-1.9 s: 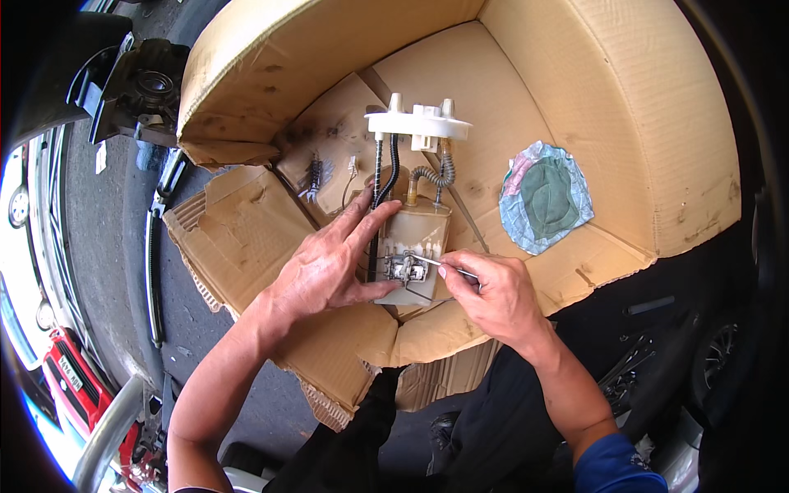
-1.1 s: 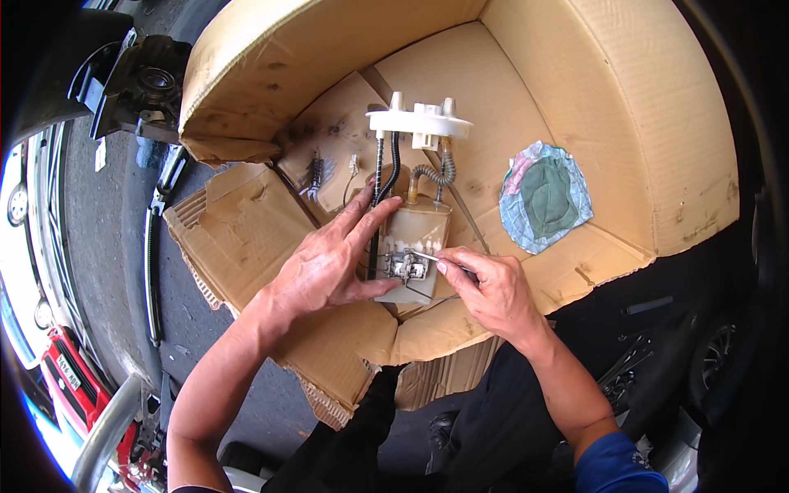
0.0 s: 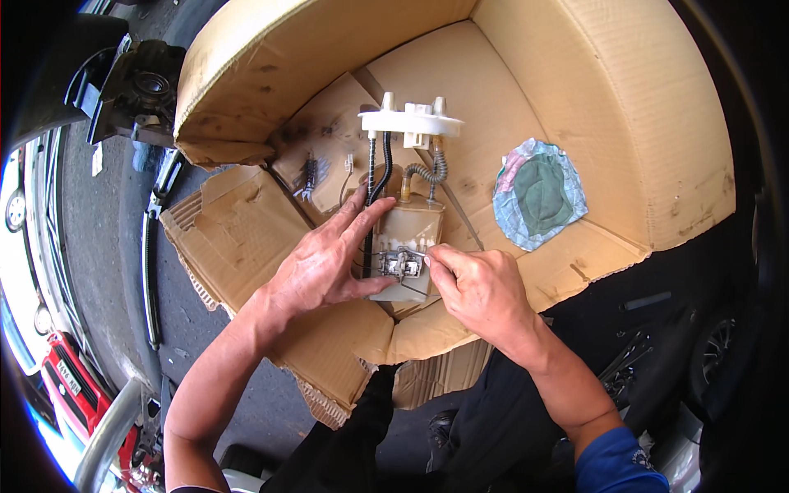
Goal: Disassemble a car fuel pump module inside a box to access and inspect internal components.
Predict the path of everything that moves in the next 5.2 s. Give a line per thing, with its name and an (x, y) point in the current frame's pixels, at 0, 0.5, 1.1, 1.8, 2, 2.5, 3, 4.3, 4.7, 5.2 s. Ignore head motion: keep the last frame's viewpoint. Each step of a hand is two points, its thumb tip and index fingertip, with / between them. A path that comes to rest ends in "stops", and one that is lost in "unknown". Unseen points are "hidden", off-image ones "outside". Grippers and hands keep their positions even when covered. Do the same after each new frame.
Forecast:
small screwdriver: (425, 255) (424, 254) (426, 257) (437, 243) (429, 240) (419, 241) (409, 245) stops
right hand: (431, 262)/(434, 262) (430, 260)/(436, 262) (432, 262)/(434, 263) (443, 244)/(445, 244) (436, 239)/(441, 235) (422, 241)/(428, 243) (416, 243)/(428, 242) (415, 246)/(430, 243) (415, 244)/(435, 243) (416, 243)/(439, 245)

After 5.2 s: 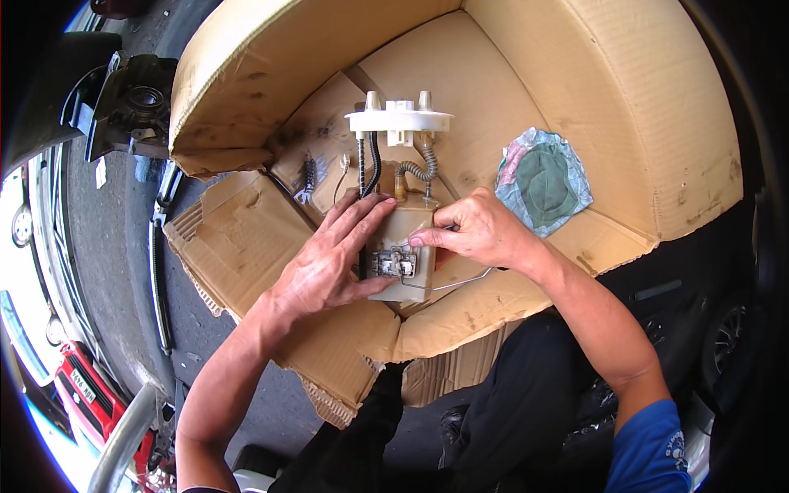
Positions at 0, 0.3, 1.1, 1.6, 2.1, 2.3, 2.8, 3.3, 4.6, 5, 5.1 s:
small screwdriver: (411, 240) (412, 241) (410, 240) (411, 239) (414, 239) (409, 239) (408, 239) (425, 234) stops
left hand: (386, 279)/(390, 198) (390, 279)/(396, 199) (384, 279)/(380, 239) (387, 285)/(392, 241) (392, 301)/(391, 244) (385, 305)/(387, 249) (380, 303)/(384, 246) (364, 296)/(368, 243) (374, 298)/(381, 243) stops
right hand: (416, 241)/(441, 241) (418, 240)/(437, 239) (415, 241)/(438, 241) (418, 238)/(440, 239) (418, 240)/(442, 239) (413, 241)/(437, 240) (412, 242)/(435, 237) (424, 235)/(438, 233) stops

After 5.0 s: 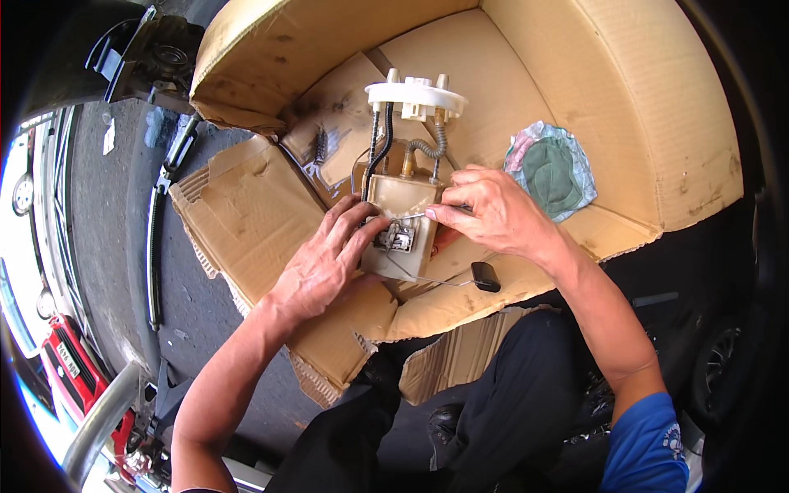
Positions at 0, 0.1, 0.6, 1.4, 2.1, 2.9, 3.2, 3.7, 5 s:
right hand: (435, 212)/(448, 212) (435, 213)/(447, 212) (435, 215)/(444, 211) (429, 216)/(438, 210) (427, 217)/(434, 213) (428, 220)/(430, 213) (432, 219)/(449, 216) (426, 219)/(449, 220) (436, 211)/(439, 207)

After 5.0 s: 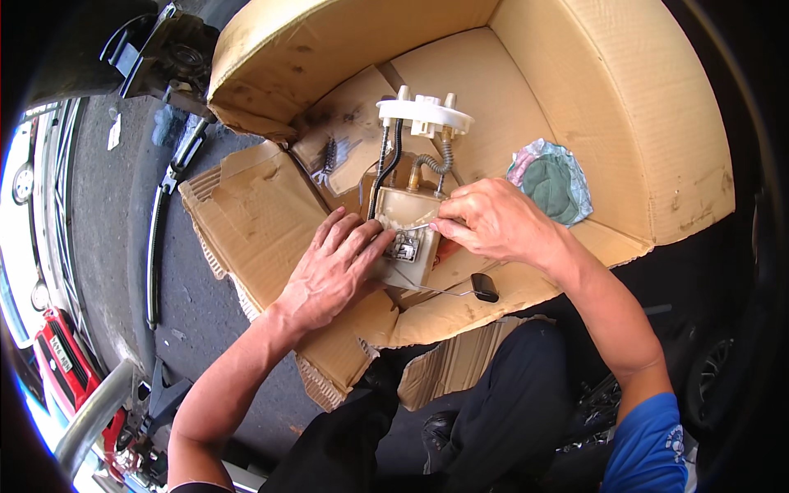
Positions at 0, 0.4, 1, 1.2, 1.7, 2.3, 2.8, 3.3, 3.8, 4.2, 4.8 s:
small screwdriver: (433, 224) (431, 225) (432, 225) (430, 225) (428, 225) (430, 225) (430, 225) (426, 225) (434, 226) (433, 222) (452, 209)
fuel level sender with float arm and wire: (404, 246) (403, 247) (407, 246) (406, 246) (405, 247) (407, 246) (408, 246) (407, 245) (410, 246) (410, 246) (422, 250)
right hand: (441, 223)/(443, 219) (438, 224)/(440, 224) (434, 228)/(438, 226) (433, 229)/(438, 225) (429, 228)/(447, 229) (431, 228)/(453, 228) (430, 228)/(455, 229) (430, 227)/(448, 226) (439, 230)/(454, 222) (437, 219)/(453, 213) (458, 209)/(462, 200)

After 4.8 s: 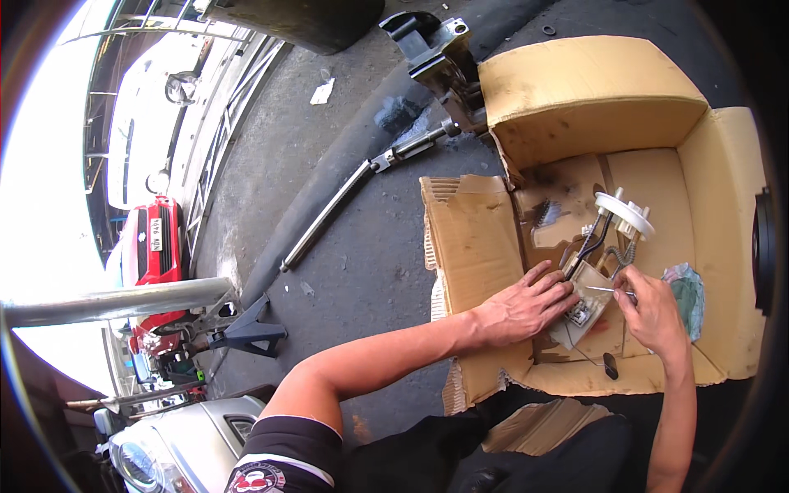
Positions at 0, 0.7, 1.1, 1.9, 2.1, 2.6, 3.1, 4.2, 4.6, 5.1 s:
white fuel pump module: (595, 274) (599, 271) (599, 272) (598, 273) (598, 272) (601, 271) (600, 271) (603, 271) (599, 259) (582, 253)
small screwdriver: (614, 291) (606, 279) (603, 277) (598, 270) (600, 274) (604, 306) (608, 301) (601, 300) (600, 304) (655, 288)
fuel level sender with float arm and wire: (579, 314) (568, 313) (567, 312) (568, 313) (568, 313) (568, 310) (567, 311) (564, 311) (535, 319) (547, 321)
left hand: (543, 319)/(576, 291) (537, 332)/(569, 291) (536, 333)/(569, 291) (535, 334)/(570, 293) (537, 334)/(570, 294) (535, 332)/(570, 291) (536, 334)/(568, 292) (535, 330)/(567, 290) (521, 320)/(538, 308) (515, 316)/(518, 303)
right hand: (618, 292)/(623, 286) (611, 257)/(608, 262) (604, 254)/(604, 254) (594, 250)/(593, 232) (600, 254)/(603, 236) (609, 299)/(612, 293) (612, 303)/(611, 301) (609, 305)/(605, 301) (594, 314)/(600, 315) (654, 290)/(660, 285)

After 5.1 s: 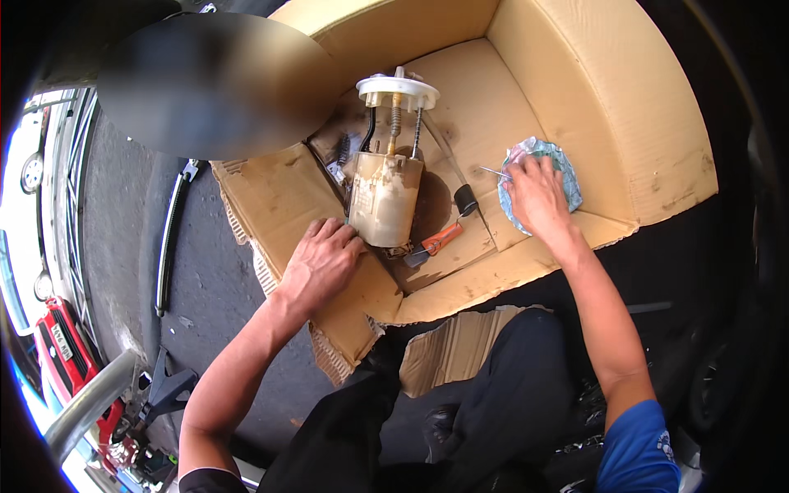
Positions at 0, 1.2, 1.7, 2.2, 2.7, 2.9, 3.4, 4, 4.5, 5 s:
fuel level sender with float arm and wire: (397, 250) (432, 276) (439, 240) (421, 235) (424, 236) (420, 242) (375, 281) (378, 273) (494, 144) (493, 81)
left hand: (360, 258)/(357, 245) (375, 220)/(374, 210) (307, 201)/(320, 186) (405, 248)/(418, 235) (410, 255)/(416, 229) (405, 256)/(409, 225) (355, 307)/(384, 226) (363, 291)/(389, 232) (420, 258)/(418, 214) (390, 285)/(385, 261)
right hand: (507, 177)/(513, 170) (444, 269)/(452, 262) (455, 246)/(461, 239) (432, 258)/(442, 247) (435, 261)/(449, 236) (435, 268)/(447, 241) (397, 301)/(401, 287) (393, 295)/(402, 281) (491, 168)/(496, 166) (495, 89)/(496, 93)

